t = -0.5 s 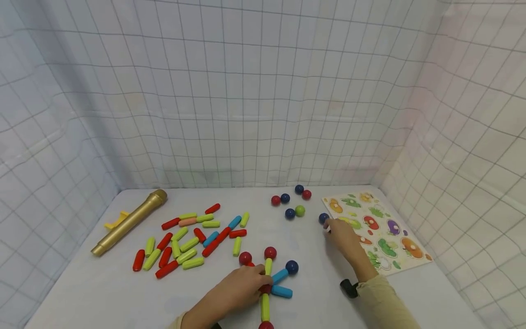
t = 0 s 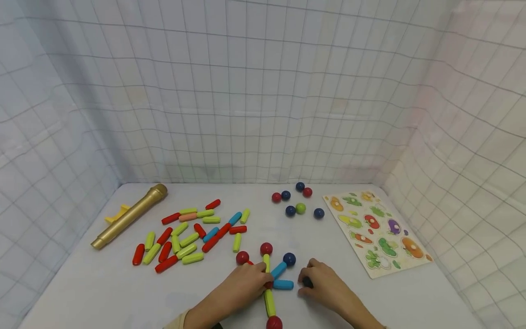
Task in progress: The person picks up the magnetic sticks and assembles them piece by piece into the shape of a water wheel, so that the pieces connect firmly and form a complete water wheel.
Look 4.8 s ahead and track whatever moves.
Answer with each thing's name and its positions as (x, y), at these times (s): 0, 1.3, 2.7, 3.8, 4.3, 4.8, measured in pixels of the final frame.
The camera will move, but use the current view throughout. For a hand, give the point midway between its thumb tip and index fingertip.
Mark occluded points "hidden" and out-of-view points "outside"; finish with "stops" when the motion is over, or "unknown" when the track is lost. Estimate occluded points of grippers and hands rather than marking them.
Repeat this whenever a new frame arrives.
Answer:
magnetic stick-and-ball wheel assembly: (268, 283) (273, 284) (274, 274) (275, 273) stops
dark blue magnetic ball: (289, 260) (293, 258) (279, 243) (283, 242) (289, 242) (292, 242)
dark blue magnetic ball: (307, 281) hidden (300, 255) (304, 253) hidden hidden
lime green magnetic stick: (238, 242) (238, 242) (242, 255) (252, 257) (256, 252) (259, 249)
left hand: (262, 288) (259, 276) (236, 248) (216, 236) (214, 239) (211, 235)
right hand: (290, 288) (265, 282) (263, 280) (267, 274) (268, 271) (269, 268)

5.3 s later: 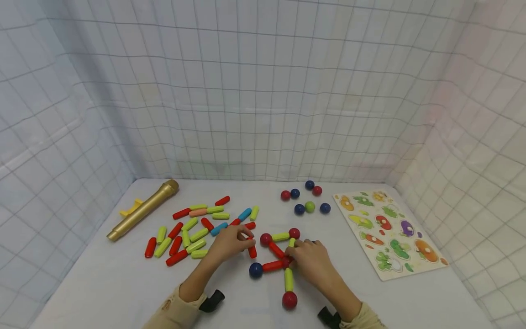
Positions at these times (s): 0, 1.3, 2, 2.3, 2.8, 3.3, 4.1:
magnetic stick-and-ball wheel assembly: (287, 262) (282, 271) (286, 265) (286, 266) (286, 266) (279, 273) (284, 267)
dark blue magnetic ball: hidden hidden (304, 302) (295, 306) (293, 307) (285, 314) (277, 305)
lime green magnetic stick: (280, 237) (279, 243) (297, 242) hidden hidden hidden hidden
red magnetic stick: (251, 249) (256, 259) (275, 241) (281, 239) (283, 240) (277, 244) (292, 242)
lime green magnetic stick: (200, 254) (205, 253) (230, 231) (252, 252) (256, 260) (254, 260) (267, 246)
left hand: (246, 240) (203, 246) (226, 235) (247, 247) (251, 257) (251, 256) (244, 224)
right hand: (280, 261) (273, 273) (275, 267) (275, 266) (274, 267) (269, 273) (278, 266)

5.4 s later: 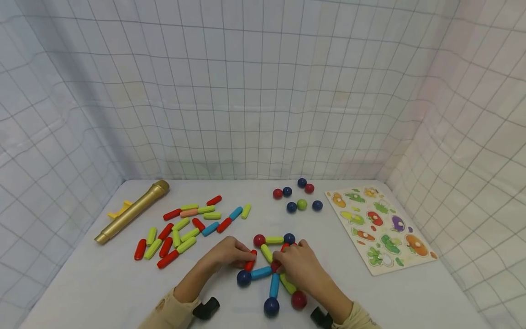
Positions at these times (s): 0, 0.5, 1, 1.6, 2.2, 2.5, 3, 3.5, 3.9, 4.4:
dark blue magnetic ball: (271, 307) (265, 308) (262, 304) (248, 282) (247, 274) (246, 272) (240, 266) (243, 260) (254, 245) (254, 244)
dark blue magnetic ball: (244, 278) (240, 267) (243, 262) (257, 241) (262, 238) (263, 237) (258, 238) (264, 237) (282, 237) (283, 237)
lime green magnetic stick: hidden (300, 292) (300, 293) (287, 299) (282, 298) (282, 299) (274, 303) (273, 300) (256, 293) (255, 293)
red magnetic stick: hidden hidden hidden hidden hidden hidden hidden (299, 291) (287, 302) (286, 303)
lime green magnetic stick: (275, 240) (274, 241) (280, 240) (293, 242) hidden hidden hidden hidden hidden hidden
red magnetic stick: (251, 260) (250, 253) (255, 248) (271, 238) (277, 237) (277, 237) (274, 239) (280, 239) hidden hidden
light blue magnetic stick: (210, 228) (210, 228) (214, 225) (241, 233) (249, 255) (250, 253) (250, 252) (254, 248) (268, 241) (268, 241)
left hand: (246, 257) (236, 241) (208, 226) (233, 229) (243, 249) (245, 250) (246, 247) (217, 224) (222, 227) (222, 226)

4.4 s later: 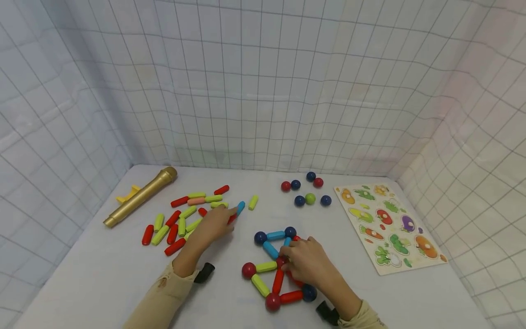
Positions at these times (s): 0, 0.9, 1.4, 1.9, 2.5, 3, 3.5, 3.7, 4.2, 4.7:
magnetic stick-and-ball wheel assembly: (282, 262) (283, 264) (282, 264) (271, 262) stops
dark blue magnetic ball: (261, 238) (266, 235) (265, 234) (249, 238) (243, 240) stops
dark blue magnetic ball: (290, 232) (296, 235) (295, 235) (279, 232) (271, 228) stops
lime green magnetic stick: (261, 285) (257, 281) (257, 281) (248, 286) (252, 287) stops
red magnetic stick: (291, 297) (286, 298) (287, 298) (277, 297) (283, 290) stops
lime green magnetic stick: hidden (309, 287) hidden hidden (299, 255) (298, 254) (298, 254) (298, 254) (298, 254) (298, 261)
red magnetic stick: hidden hidden (302, 241) (290, 244) (284, 237) stops
light blue magnetic stick: (275, 235) (281, 235) (280, 235) (264, 236) (257, 235) stops
red magnetic stick: (232, 219) (254, 247) (256, 250) (243, 254) (240, 256) stops
peach pink magnetic stick: (196, 200) (196, 200) (196, 200) (196, 200) (196, 200) (216, 207) (238, 215) (247, 218) (272, 248) (272, 249)
left hand: (229, 217) (249, 244) (252, 250) (241, 242) (202, 216) (199, 201) unknown
right hand: (273, 261) (273, 263) (272, 263) (271, 286) (278, 285) (277, 285) (277, 284) (277, 284) (277, 285) (288, 253)

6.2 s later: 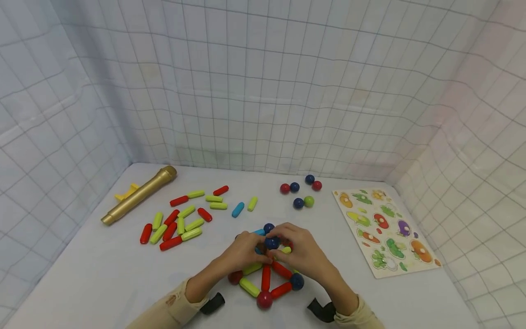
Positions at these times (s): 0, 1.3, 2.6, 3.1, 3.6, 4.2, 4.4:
light blue magnetic stick: (238, 209) hidden (238, 205) (245, 219) (244, 229) stops
lime green magnetic stick: (252, 204) (259, 205) (262, 228) stops
left hand: (264, 256) (254, 203) (230, 208) (239, 221) (239, 232) (236, 237) (236, 238)
right hand: (261, 244) (258, 243) (261, 243) (260, 244) (260, 244) (279, 205) (284, 203)

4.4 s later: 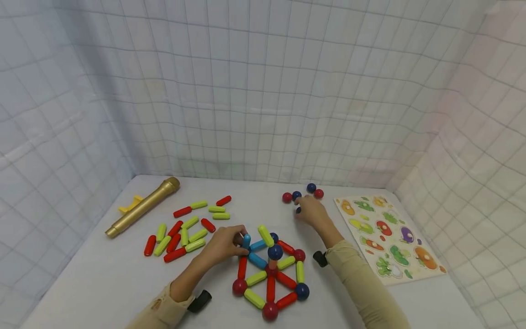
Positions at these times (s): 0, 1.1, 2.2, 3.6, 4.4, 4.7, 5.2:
magnetic stick-and-ball wheel assembly: (272, 271) (272, 271) (272, 270) (275, 260) stops
lime green magnetic stick: (255, 299) (255, 299) (254, 298) (247, 269) stops
red magnetic stick: (286, 301) (286, 301) (287, 300) (269, 291) stops
red magnetic stick: (242, 268) (242, 268) (243, 268) (255, 242) (255, 241) hidden hidden
light blue magnetic stick: (246, 240) (246, 240) (245, 242) (267, 224) stops
dark blue magnetic ball: (275, 252) (275, 252) (276, 249) (282, 243) stops
lime green magnetic stick: (265, 236) (265, 236) (260, 241) (275, 227) stops
dark blue magnetic ball: (300, 210) (255, 219) (246, 231) (269, 214) stops
red magnetic stick: (208, 225) (208, 225) (208, 225) (211, 227) (240, 217) (266, 234) (268, 236)
left hand: (240, 247) (240, 246) (239, 247) (208, 223) (233, 220) (255, 234) (258, 237)
right hand: (287, 211) (243, 221) (256, 247) (270, 247) stops

